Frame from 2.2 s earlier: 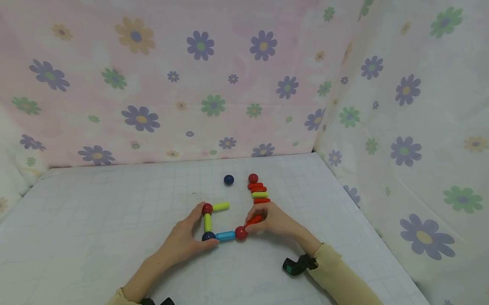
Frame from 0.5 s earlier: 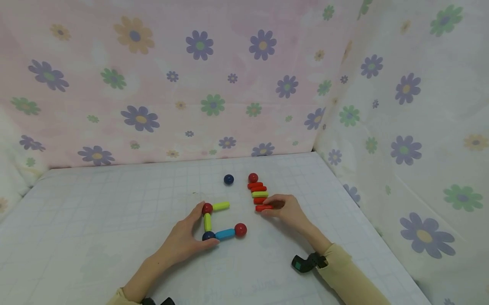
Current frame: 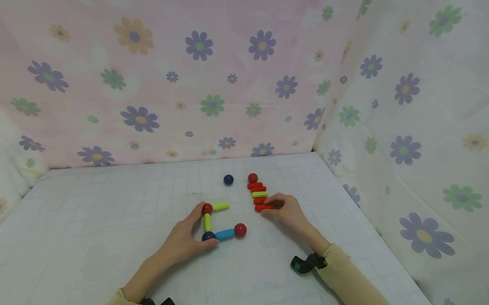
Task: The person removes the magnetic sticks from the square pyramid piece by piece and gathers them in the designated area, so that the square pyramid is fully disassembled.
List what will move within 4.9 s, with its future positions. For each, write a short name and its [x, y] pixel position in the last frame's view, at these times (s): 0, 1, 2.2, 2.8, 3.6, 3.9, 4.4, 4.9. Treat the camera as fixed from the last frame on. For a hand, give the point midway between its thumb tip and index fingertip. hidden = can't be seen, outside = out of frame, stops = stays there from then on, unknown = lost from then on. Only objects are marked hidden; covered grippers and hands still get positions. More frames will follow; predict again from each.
right hand: [267, 208] [267, 208] [262, 204] [244, 215] [238, 232] [238, 232] [240, 230] [240, 228]

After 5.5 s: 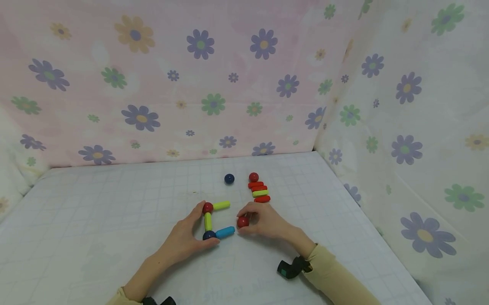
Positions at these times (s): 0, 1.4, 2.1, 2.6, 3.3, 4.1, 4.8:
red magnetic ball: [243, 222] [228, 190] [216, 188] stops
right hand: [242, 225] [230, 189] [219, 187] [217, 187] [218, 188] [224, 201] [221, 209]

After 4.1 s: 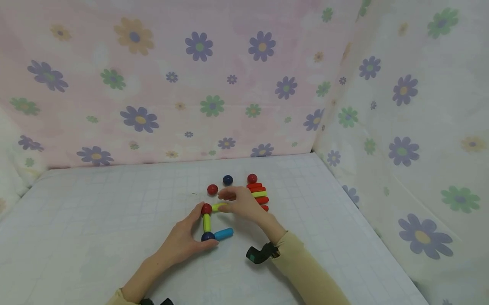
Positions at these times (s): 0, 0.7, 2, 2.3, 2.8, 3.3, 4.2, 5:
yellow magnetic stick: [219, 207] [220, 209] [220, 208] [220, 208] [220, 208] [225, 205] [256, 208] [258, 216]
right hand: [222, 202] [220, 210] [214, 211] [214, 211] [215, 211] [220, 209] [254, 211] [259, 218]

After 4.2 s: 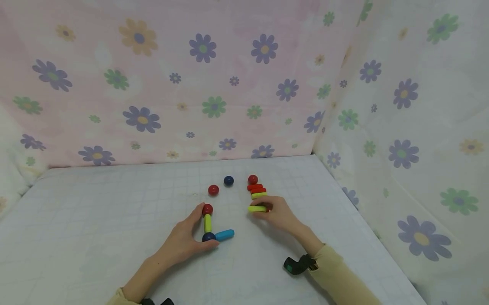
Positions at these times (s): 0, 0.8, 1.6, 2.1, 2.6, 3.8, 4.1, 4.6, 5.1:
right hand: [255, 211] [260, 219] [260, 215] [261, 215] [261, 213] [225, 234] [223, 239] stops

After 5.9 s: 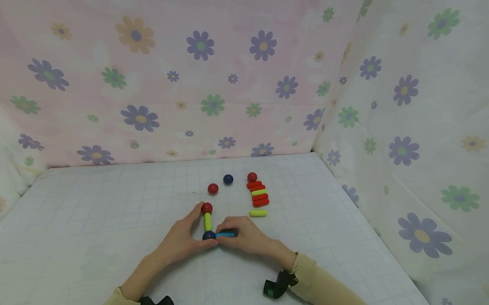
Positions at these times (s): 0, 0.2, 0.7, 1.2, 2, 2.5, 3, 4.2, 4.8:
light blue magnetic stick: [226, 235] [226, 235] [226, 234] [229, 232] [259, 222] [267, 217] stops
right hand: [220, 240] [219, 240] [220, 241] [222, 238] [255, 225] [262, 220] [266, 218] stops

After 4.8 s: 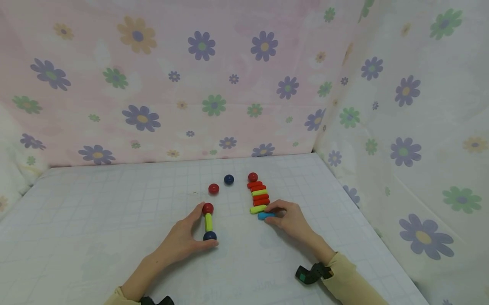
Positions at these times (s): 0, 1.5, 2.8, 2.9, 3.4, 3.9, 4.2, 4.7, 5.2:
red magnetic ball: hidden [216, 209] [236, 221] [235, 221] [234, 222] [235, 222] [234, 222] [234, 218] [229, 205]
yellow magnetic stick: [209, 222] [211, 223] [220, 225] stops
dark blue magnetic ball: hidden [206, 237] [204, 227] stops
right hand: [269, 217] [214, 209] [234, 224] [234, 224] [233, 225] [233, 225] [233, 224] [234, 218] [230, 205]

